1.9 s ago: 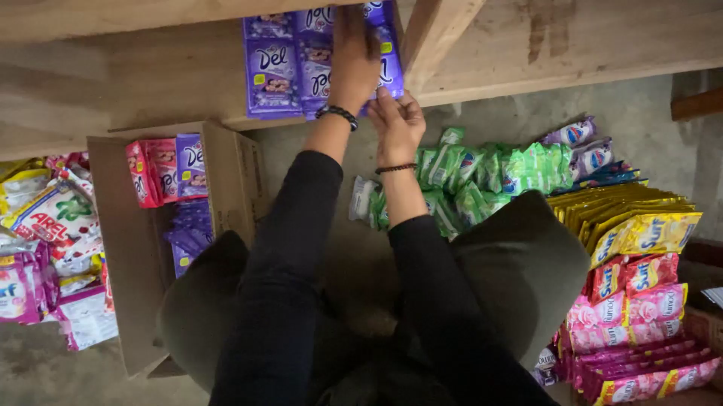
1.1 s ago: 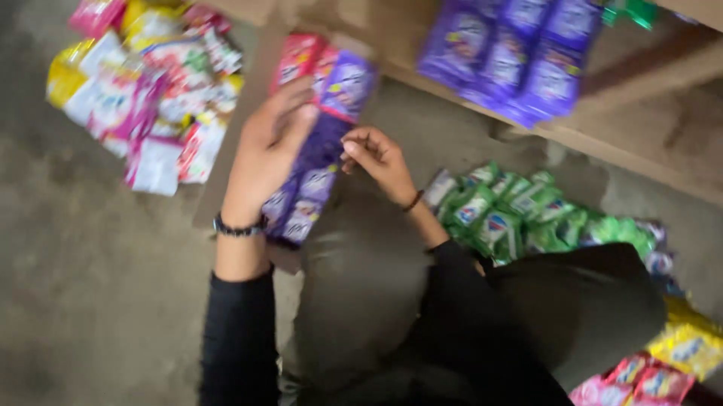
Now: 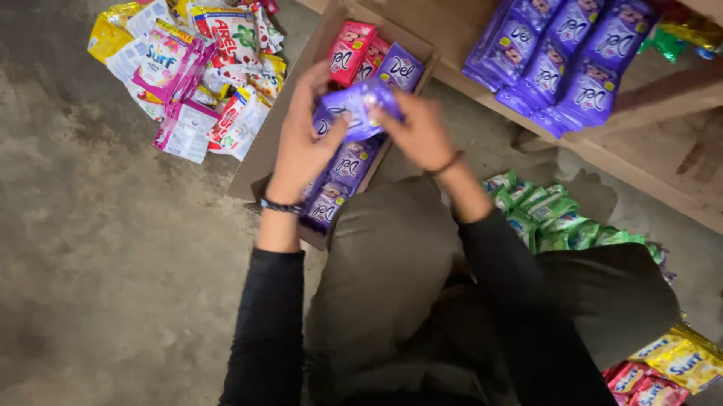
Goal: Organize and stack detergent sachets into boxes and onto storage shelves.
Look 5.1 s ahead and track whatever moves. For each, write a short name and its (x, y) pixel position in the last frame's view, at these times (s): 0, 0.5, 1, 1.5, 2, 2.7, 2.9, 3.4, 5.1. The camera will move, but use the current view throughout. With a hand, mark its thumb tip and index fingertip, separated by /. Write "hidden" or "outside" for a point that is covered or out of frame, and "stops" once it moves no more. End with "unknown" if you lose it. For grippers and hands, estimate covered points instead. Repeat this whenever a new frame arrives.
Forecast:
purple Del sachet strip: (359, 113) (596, 92) (646, 224) outside (709, 215) (541, 167) (573, 159) (569, 152) (476, 149)
left hand: (348, 114)/(329, 79) (413, 140)/(423, 90) (570, 43)/(611, 9) outside (513, 169)/(484, 155) (650, 131)/(619, 135) (586, 77)/(626, 90) (589, 164)/(593, 142) unknown

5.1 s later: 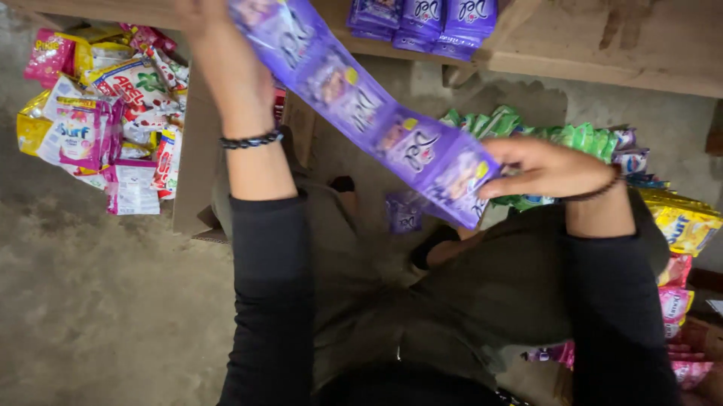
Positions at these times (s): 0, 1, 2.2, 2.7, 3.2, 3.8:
purple Del sachet strip: (361, 111) (438, 79) (274, 80) (293, 76) (384, 100) (441, 83)
right hand: (484, 195)/(458, 172) outside (404, 188)/(393, 174) (541, 164)/(519, 108) (637, 120)/(699, 65) (476, 9)/outside

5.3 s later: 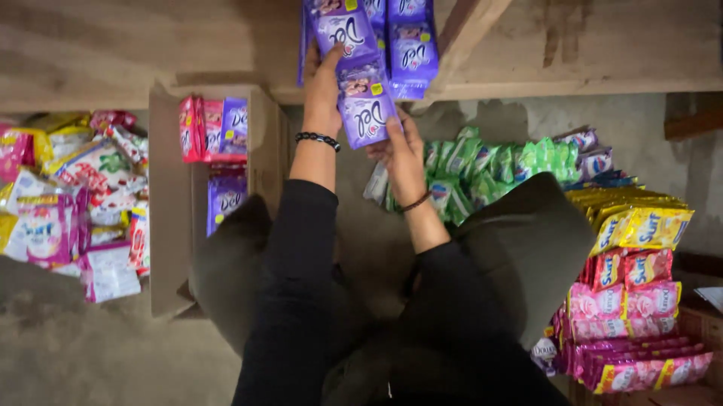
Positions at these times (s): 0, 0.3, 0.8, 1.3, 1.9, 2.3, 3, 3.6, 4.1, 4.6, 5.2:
purple Del sachet strip: (355, 68) (372, 52) (383, 57) (383, 45) (353, 33) stops
purple Del sachet strip: hidden hidden hidden hidden (218, 236) (218, 236) (224, 217) (222, 203) (349, 97) (357, 183) (401, 141)
left hand: (339, 47)/(328, 31) (357, 18)/outside (383, 34)/(366, 11) (378, 42)/(355, 14) (189, 243)/(166, 228) (226, 270)/(194, 266) (238, 232)/(207, 236) (215, 194)/(221, 195) (229, 188)/(230, 183) (422, 127)/(417, 127) (340, 100)/(399, 101)
right hand: (394, 119)/(386, 110) (390, 110)/(390, 112) (391, 103)/(395, 107) (391, 106)/(390, 105) (225, 219)/(214, 214) (238, 243)/(228, 229) (257, 220)/(242, 212) (229, 220)/(197, 182) outside (405, 209)/(389, 110) (433, 123)/(427, 93)

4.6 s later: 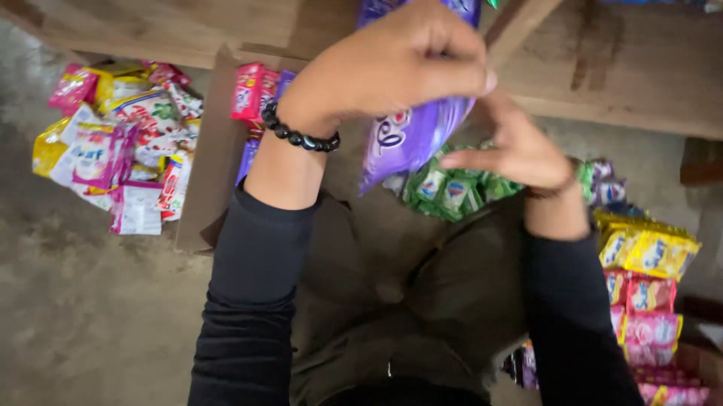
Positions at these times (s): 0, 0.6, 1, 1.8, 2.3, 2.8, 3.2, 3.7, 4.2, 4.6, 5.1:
purple Del sachet strip: (416, 124) (452, 109) (462, 79) (325, 97) (310, 90) (460, 97) (446, 109) (449, 97) (456, 111) (375, 116) (380, 31)
left hand: (482, 70)/(474, 79) (414, 59)/(455, 79) (468, 110)/(461, 70) (252, 20)/(255, 17) (163, 11)/outside (413, 75)/(418, 61) (406, 83)/(441, 88) (448, 102)/(444, 80) (388, 109)/(435, 138) (360, 103)/(368, 94) (368, 10)/outside
right hand: (445, 165)/(448, 78) (482, 94)/(482, 67) (519, 34)/(532, 32) (396, 191)/(384, 180) (481, 209)/(464, 192) (507, 89)/(525, 31) (477, 59)/(480, 56) (479, 65)/(472, 39) (468, 126)/(478, 101) (426, 165)/(423, 138) (386, 86)/(386, 85)

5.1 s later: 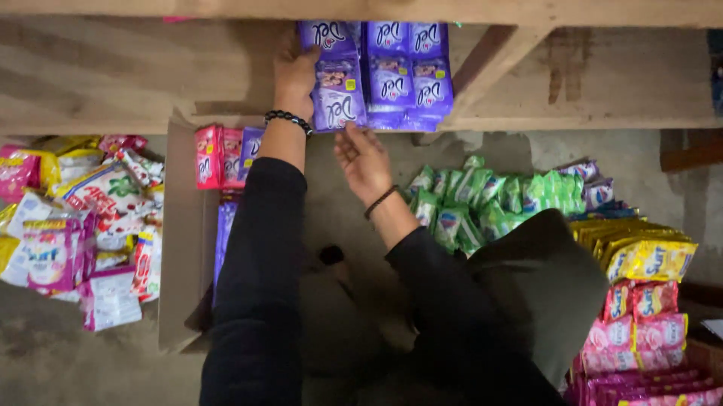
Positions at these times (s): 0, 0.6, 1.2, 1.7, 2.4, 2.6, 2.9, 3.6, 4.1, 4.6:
purple Del sachet strip: (336, 70) (345, 68) (351, 60) stops
purple Del sachet strip: hidden hidden hidden (233, 238) (252, 245) (249, 186) (333, 129) (526, 127) (447, 223) (496, 200)
left hand: (319, 46)/(307, 25) (328, 27)/(323, 21) (341, 59)/(325, 50) (240, 265)/(238, 265) (238, 229)/(245, 226) (212, 175)/(229, 181) (302, 201)/(240, 152) (311, 170)/(313, 105) (418, 216)/(478, 186) (428, 196)/(438, 168)
right hand: (352, 127)/(352, 126) (355, 126)/(357, 113) (337, 132)/(332, 125) (253, 218)/(239, 218) (265, 273)/(219, 225) (269, 197)/(231, 161) (374, 108)/(367, 74) (654, 111)/outside (459, 216)/(435, 169) (565, 185)/(525, 159)

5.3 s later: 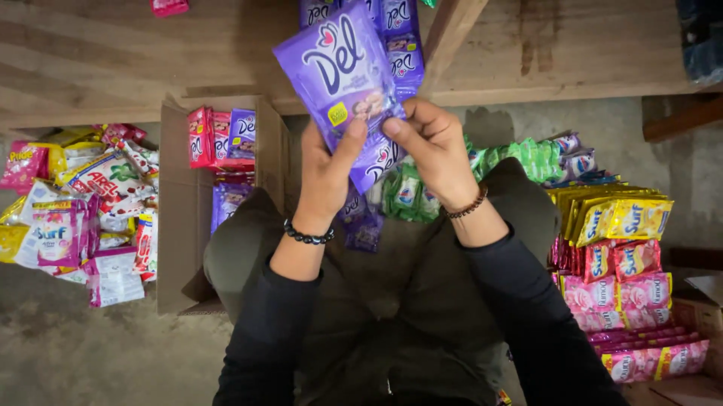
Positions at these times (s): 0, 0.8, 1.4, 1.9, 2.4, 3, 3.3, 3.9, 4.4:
purple Del sachet strip: (350, 101) (305, 103) (254, 168) (378, 145) (415, 143) (385, 151) (320, 141) (221, 158) (275, 151)
left hand: (349, 129)/(347, 98) (297, 106)/(324, 85) (74, 132)/(86, 84) (356, 146)/(365, 119) (392, 172)/(406, 153) (386, 163)/(398, 148) (310, 133)/(334, 115) (92, 127)/(114, 90) (176, 106)/(167, 72)
right hand: (389, 128)/(384, 125) (366, 190)/(354, 172) (460, 226)/(444, 206) (447, 171)/(457, 131) (461, 96)/(488, 70) (406, 110)/(425, 56) (366, 169)/(359, 133) (425, 239)/(410, 224) (499, 211)/(519, 177)

